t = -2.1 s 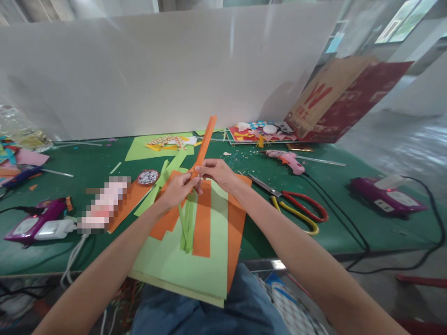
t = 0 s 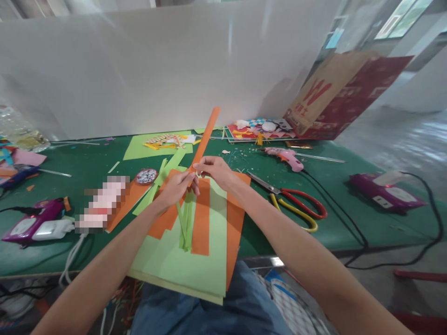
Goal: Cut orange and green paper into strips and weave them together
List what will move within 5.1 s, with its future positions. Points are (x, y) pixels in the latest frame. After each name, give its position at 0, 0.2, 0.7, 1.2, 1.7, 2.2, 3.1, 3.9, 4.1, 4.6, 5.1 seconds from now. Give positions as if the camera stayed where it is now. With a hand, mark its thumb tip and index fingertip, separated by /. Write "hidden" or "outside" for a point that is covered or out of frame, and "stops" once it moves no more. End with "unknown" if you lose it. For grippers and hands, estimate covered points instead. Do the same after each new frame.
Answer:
narrow folded orange paper strip: (202, 147) (199, 146) (203, 143) (207, 139) (205, 139) (207, 137) (207, 136) (208, 136) (206, 140) (205, 142) (206, 148)

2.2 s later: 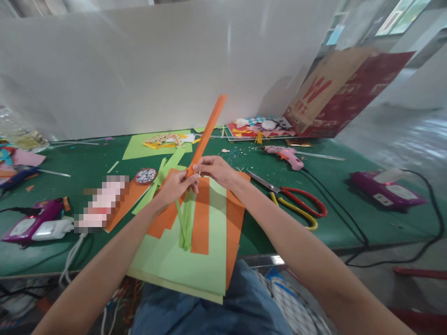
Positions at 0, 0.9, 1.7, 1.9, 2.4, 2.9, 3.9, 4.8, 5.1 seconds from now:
narrow folded orange paper strip: (206, 136) (206, 135) (207, 135) (205, 139) (204, 141) (205, 147) (195, 163) (192, 170) (191, 173)

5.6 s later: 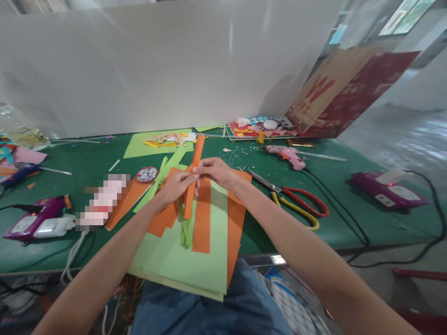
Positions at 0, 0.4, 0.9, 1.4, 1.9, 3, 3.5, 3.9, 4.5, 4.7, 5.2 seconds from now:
narrow folded orange paper strip: (194, 174) (194, 174) (194, 174) (193, 175) (191, 183) (190, 193) (188, 196) (188, 197) (185, 200) (184, 202) (179, 203)
right hand: (191, 171)/(200, 175) (191, 172)/(199, 175) (190, 172)/(200, 175) (192, 168)/(202, 172) (193, 168)/(202, 171) (191, 173)/(202, 174) (193, 167)/(205, 172) (191, 170)/(202, 174) (195, 167)/(205, 170) (194, 170)/(203, 174) (200, 162)/(206, 166)

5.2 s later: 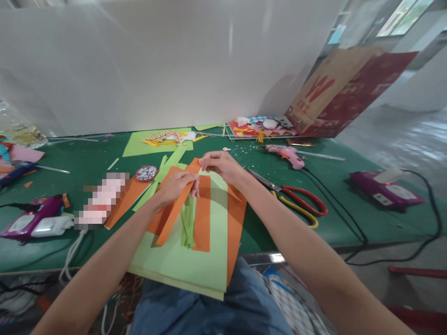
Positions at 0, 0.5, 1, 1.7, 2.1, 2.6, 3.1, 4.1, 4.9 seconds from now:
narrow folded orange paper strip: (180, 202) (179, 203) (178, 205) (176, 205) (176, 205) (188, 206) (204, 212) (200, 188) (185, 170)
left hand: (199, 176)/(195, 191) (196, 174)/(194, 189) (202, 178)/(196, 193) (199, 181)/(194, 194) (200, 179)/(193, 194) (200, 173)/(201, 188) (197, 167)/(192, 174) (194, 164)/(187, 173) (186, 157)/(181, 166)
right hand: (200, 160)/(206, 165) (195, 171)/(199, 174) (198, 176)/(201, 179) (204, 175)/(209, 177) (207, 168)/(210, 171) (197, 165)/(202, 169) (196, 173)/(199, 175) (194, 172)/(200, 174) (192, 172)/(196, 173)

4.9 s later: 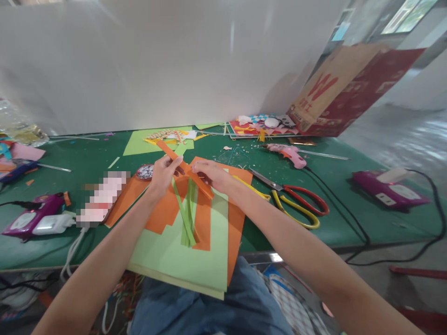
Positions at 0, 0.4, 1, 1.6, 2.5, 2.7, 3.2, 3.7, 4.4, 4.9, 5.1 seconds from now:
narrow folded orange paper strip: (185, 168) (186, 167) (175, 157) (169, 152) (180, 158) (196, 168) (194, 157) (175, 155) (193, 198) (190, 219) (190, 219)
wide orange paper strip: (203, 215) (203, 215) (203, 215) (203, 215) (203, 215) (203, 215) (203, 215) (203, 212) (217, 190) (200, 187) (199, 189)
left hand: (186, 156)/(181, 165) (193, 162)/(189, 172) (191, 161)/(186, 169) (192, 160)/(185, 173) (194, 167)/(187, 177) (205, 186)/(191, 195) (194, 167)/(187, 178) (177, 153)/(173, 166) (204, 185)/(192, 194) (201, 171)/(193, 183) (199, 171)/(192, 182)
right hand: (192, 171)/(197, 172) (193, 170)/(198, 172) (193, 170)/(198, 172) (192, 170)/(197, 172) (196, 160)/(199, 165) (191, 163)/(199, 169) (199, 171)/(196, 174) (204, 186)/(201, 178) (211, 161)/(209, 151) (198, 163)/(204, 165) (197, 163)/(204, 168)

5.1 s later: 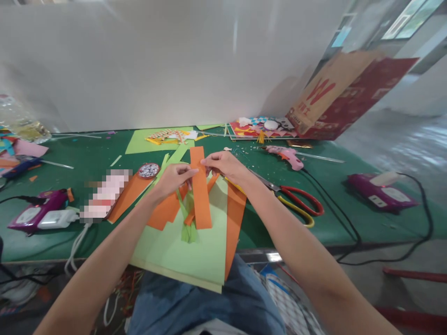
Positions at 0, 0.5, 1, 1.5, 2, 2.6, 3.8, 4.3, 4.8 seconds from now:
wide orange paper strip: (200, 187) (202, 189) (200, 192) (197, 191) (193, 194) (190, 200) stops
left hand: (200, 170)/(193, 181) (203, 170)/(196, 182) (205, 171)/(200, 182) (212, 176)/(205, 183) (206, 175)/(203, 181) (205, 171)/(202, 181) (205, 172)/(201, 184) stops
right hand: (198, 163)/(205, 168) (200, 156)/(199, 164) (198, 157)/(196, 161) (196, 156)/(198, 162) (195, 159)/(200, 166) (193, 162)/(201, 169) stops

